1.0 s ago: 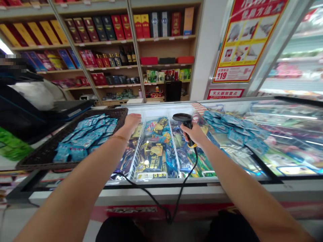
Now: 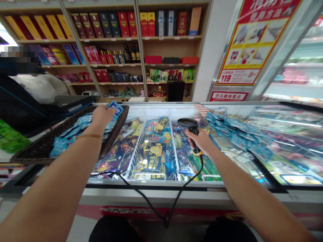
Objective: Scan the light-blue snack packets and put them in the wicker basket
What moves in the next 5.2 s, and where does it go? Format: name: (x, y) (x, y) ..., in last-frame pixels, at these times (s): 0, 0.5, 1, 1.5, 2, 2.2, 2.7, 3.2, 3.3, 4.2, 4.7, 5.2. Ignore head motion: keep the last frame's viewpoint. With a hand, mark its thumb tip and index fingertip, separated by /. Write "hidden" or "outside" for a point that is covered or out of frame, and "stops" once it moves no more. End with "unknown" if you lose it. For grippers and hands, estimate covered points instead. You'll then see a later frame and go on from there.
black handheld barcode scanner: (191, 128) (192, 127) (190, 127) (189, 128) (189, 128) (188, 129) (216, 121) (292, 125) (289, 126) (189, 119) (190, 126) (190, 127)
light-blue snack packet: (115, 109) (148, 116) (156, 117) (164, 117) (165, 118) (164, 118) (187, 114) (224, 115) (224, 115) hidden hidden hidden
left hand: (113, 111)/(110, 112) (147, 113)/(148, 115) unknown
right hand: (183, 131)/(188, 133) (185, 131)/(190, 133) (184, 133)/(188, 133) (183, 134)/(188, 135) (183, 135)/(188, 137) (183, 135)/(188, 137) (207, 124)/(212, 127) (273, 123)/(282, 128) (271, 125)/(280, 129) (180, 124)/(186, 125) (182, 130)/(186, 130) (183, 130)/(188, 132)

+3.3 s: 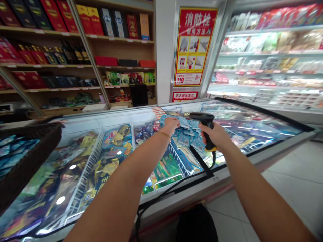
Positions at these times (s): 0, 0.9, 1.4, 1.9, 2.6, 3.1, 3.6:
black handheld barcode scanner: (205, 124) (129, 133) (133, 138) (134, 140) (134, 140) (133, 141) (134, 139)
light-blue snack packet: hidden hidden hidden (65, 115) (116, 130) (117, 130) (118, 132)
left hand: (181, 121)/(178, 119) (49, 136)/(48, 134) (36, 156)/(30, 155) (64, 122)/(64, 120) (114, 135)/(114, 132) stops
right hand: (196, 125)/(202, 128) (119, 140)/(129, 139) (124, 145)/(133, 143) (127, 144)/(134, 145) (125, 146)/(134, 147) (126, 147)/(134, 150) (128, 145)/(135, 146)

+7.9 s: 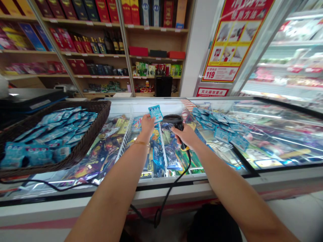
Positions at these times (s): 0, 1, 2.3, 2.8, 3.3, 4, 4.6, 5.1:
black handheld barcode scanner: (176, 124) (252, 117) (181, 120) (179, 121) (179, 121) (177, 123) (174, 124) (173, 124)
light-blue snack packet: (155, 114) (209, 107) hidden hidden hidden hidden hidden hidden
light-blue snack packet: hidden hidden hidden (92, 98) (117, 107) (146, 118) (147, 114) (146, 114)
left hand: (155, 118)/(152, 116) (217, 109)/(214, 107) unknown
right hand: (169, 128)/(176, 131) (240, 116)/(247, 120) (173, 123)/(179, 125) (173, 124)/(177, 126) (173, 125)/(177, 126) (170, 127)/(175, 127) (169, 129)/(174, 129) (168, 130)/(174, 131)

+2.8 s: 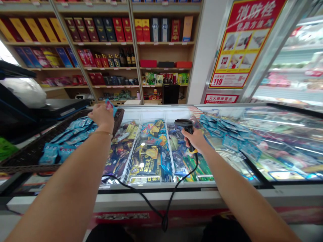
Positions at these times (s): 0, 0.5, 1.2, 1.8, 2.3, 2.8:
black handheld barcode scanner: (187, 128) (186, 128) (184, 130) stops
light-blue snack packet: (111, 108) (130, 115) (155, 125) (156, 121) (155, 121) hidden
right hand: (180, 131)/(185, 133) (180, 132)/(184, 133) (178, 133)/(182, 134) (176, 135)/(182, 136) stops

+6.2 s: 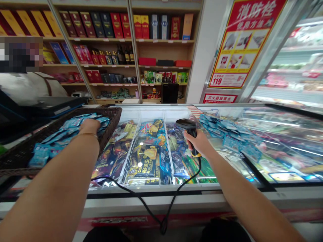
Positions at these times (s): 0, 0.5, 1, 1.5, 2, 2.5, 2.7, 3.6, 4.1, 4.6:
black handheld barcode scanner: (190, 129) (188, 130) (189, 129) (189, 130) (189, 130) (190, 130) (189, 130) (187, 132) (194, 128) (262, 124)
light-blue snack packet: hidden (102, 111) (148, 109) (163, 119) (158, 122) (162, 120) (161, 120) (163, 120) (169, 123) (213, 117)
right hand: (182, 134)/(186, 134) (182, 135)/(186, 135) (183, 133)/(187, 134) (182, 135)/(186, 135) (183, 134)/(187, 135) (182, 135)/(187, 135) (182, 135)/(186, 135) (182, 138)/(186, 140) (188, 133)/(192, 133) (249, 125)/(256, 129)

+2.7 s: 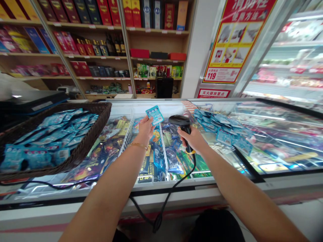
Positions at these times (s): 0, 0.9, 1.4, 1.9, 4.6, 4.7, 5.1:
black handheld barcode scanner: (183, 125) (181, 127) (188, 123) (255, 118) (182, 126) stops
light-blue snack packet: (154, 115) (156, 116) (162, 118) (207, 111) hidden hidden hidden
light-blue snack packet: hidden hidden hidden hidden hidden (123, 112) (153, 119)
left hand: (156, 116)/(152, 114) (157, 117)/(153, 113) (161, 117)/(158, 116) (214, 111)/(211, 110) unknown
right hand: (176, 130)/(180, 131) (175, 133)/(180, 135) (182, 128)/(186, 129) (243, 119)/(249, 122) (176, 131)/(179, 132) (176, 130)/(180, 130) (177, 130)/(181, 129)

